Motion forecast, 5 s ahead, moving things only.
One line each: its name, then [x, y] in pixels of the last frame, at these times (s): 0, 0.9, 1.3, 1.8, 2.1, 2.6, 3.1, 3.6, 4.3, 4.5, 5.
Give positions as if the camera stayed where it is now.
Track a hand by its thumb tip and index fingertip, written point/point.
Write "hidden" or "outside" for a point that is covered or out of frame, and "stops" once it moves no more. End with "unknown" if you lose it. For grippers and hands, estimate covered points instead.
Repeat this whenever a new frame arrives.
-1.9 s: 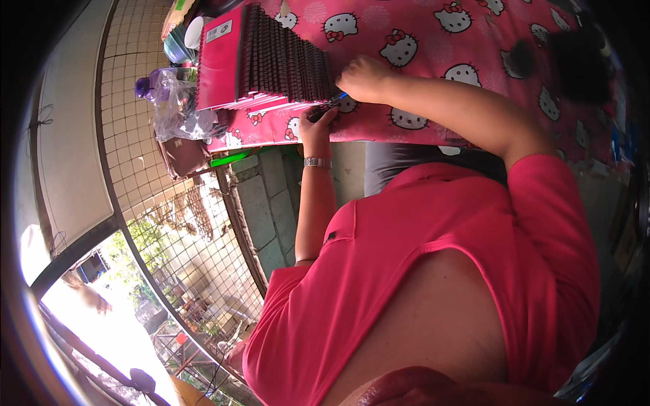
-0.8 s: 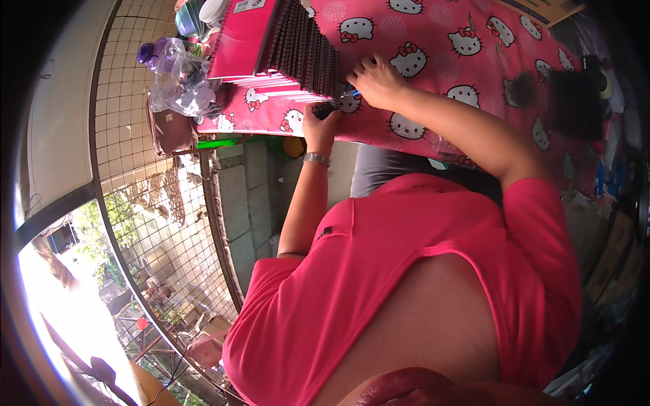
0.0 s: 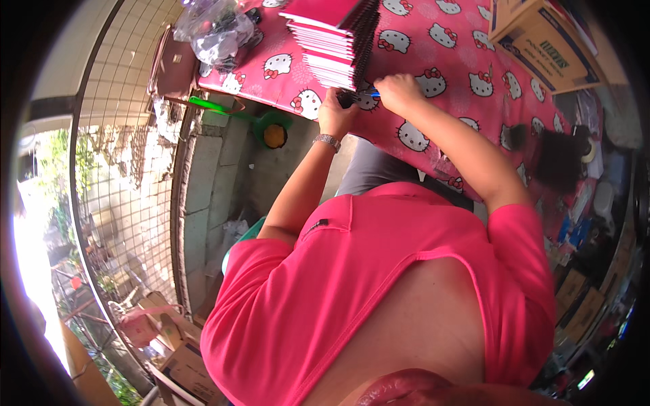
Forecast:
blue-handled pliers: [372, 94] [399, 104] [401, 105] [398, 99] [403, 90] [408, 90] [407, 92] [378, 50] [367, 54] [371, 61] [372, 56]
bunch of black wire clippings: [345, 98] [221, 43] hidden hidden hidden hidden hidden hidden hidden hidden hidden
left hand: [356, 102]/[341, 91] [236, 35]/[234, 35] outside [262, 103]/[244, 97] [324, 182]/[308, 176] [356, 182]/[337, 168] outside unknown
right hand: [384, 89]/[385, 90] [399, 109]/[405, 99] [402, 109]/[407, 99] [399, 103]/[402, 86] [402, 100]/[405, 81] [406, 95]/[413, 78] [408, 98]/[417, 78] [382, 70]/[384, 39] [372, 68]/[373, 37] [377, 66]/[366, 53] [372, 67]/[368, 45]

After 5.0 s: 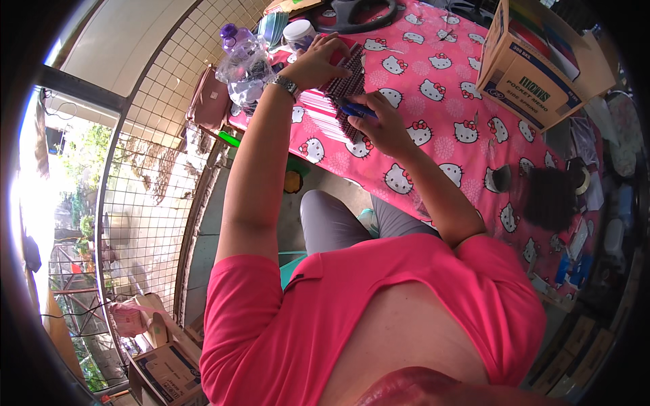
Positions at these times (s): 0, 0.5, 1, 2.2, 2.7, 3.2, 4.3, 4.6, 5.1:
blue-handled pliers: [354, 110] [354, 108] [356, 108] [357, 110] [357, 113] [352, 113] [355, 120] [358, 127] [355, 128]
left hand: [348, 75]/[348, 54] [340, 81]/[344, 55] [339, 87]/[343, 54] [335, 90]/[340, 52] [340, 96]/[345, 48] [337, 94]/[342, 49] [331, 87]/[338, 46] [335, 92]/[341, 47] [333, 89]/[337, 43]
right hand: [353, 118]/[352, 101] [358, 116]/[358, 94] [357, 118]/[356, 97] [357, 120]/[354, 100] [356, 127]/[356, 100] [356, 120]/[350, 113] [355, 130]/[355, 110] [356, 123]/[352, 120] [355, 141]/[352, 119]

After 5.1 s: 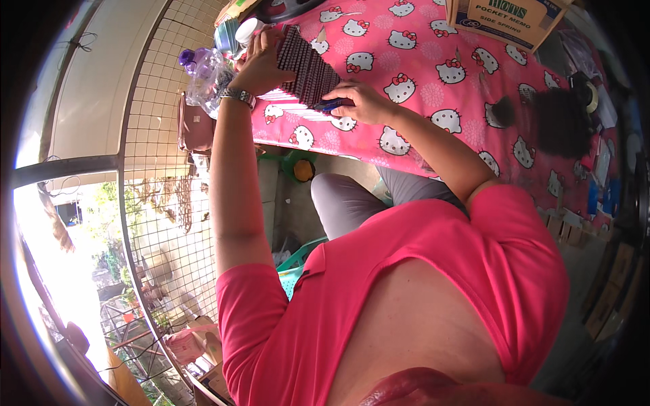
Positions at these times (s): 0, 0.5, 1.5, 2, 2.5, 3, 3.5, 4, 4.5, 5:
blue-handled pliers: [331, 105] [333, 99] [331, 104] [334, 114] [333, 108] [335, 106] [333, 107] [335, 105] [329, 110] [340, 116]
left hand: [293, 76]/[281, 31] [293, 75]/[283, 31] [302, 82]/[313, 39] [300, 85]/[313, 43] stops
right hand: [335, 118]/[326, 97] [332, 111]/[326, 94] [329, 115]/[323, 102] [330, 112]/[326, 105] [335, 115]/[327, 98] [335, 117]/[327, 98] [333, 117]/[326, 99] [332, 113]/[328, 101] [332, 116]/[329, 106] [335, 117]/[333, 109]

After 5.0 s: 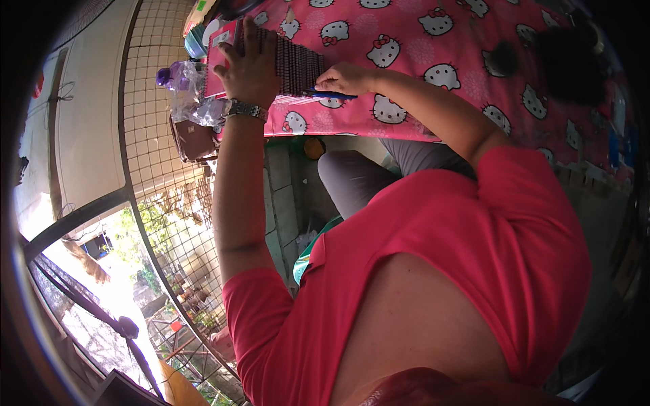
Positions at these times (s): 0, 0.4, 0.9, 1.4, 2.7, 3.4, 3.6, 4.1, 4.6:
blue-handled pliers: [326, 94] [321, 96] [325, 94] [325, 88] [330, 89] [335, 86] [333, 88] [343, 89] [333, 89]
right hand: [320, 96]/[317, 88] [322, 98]/[319, 90] [325, 98]/[322, 90] [328, 97]/[325, 89] [330, 97]/[329, 90] [340, 96]/[331, 83] [337, 95]/[338, 90] stops

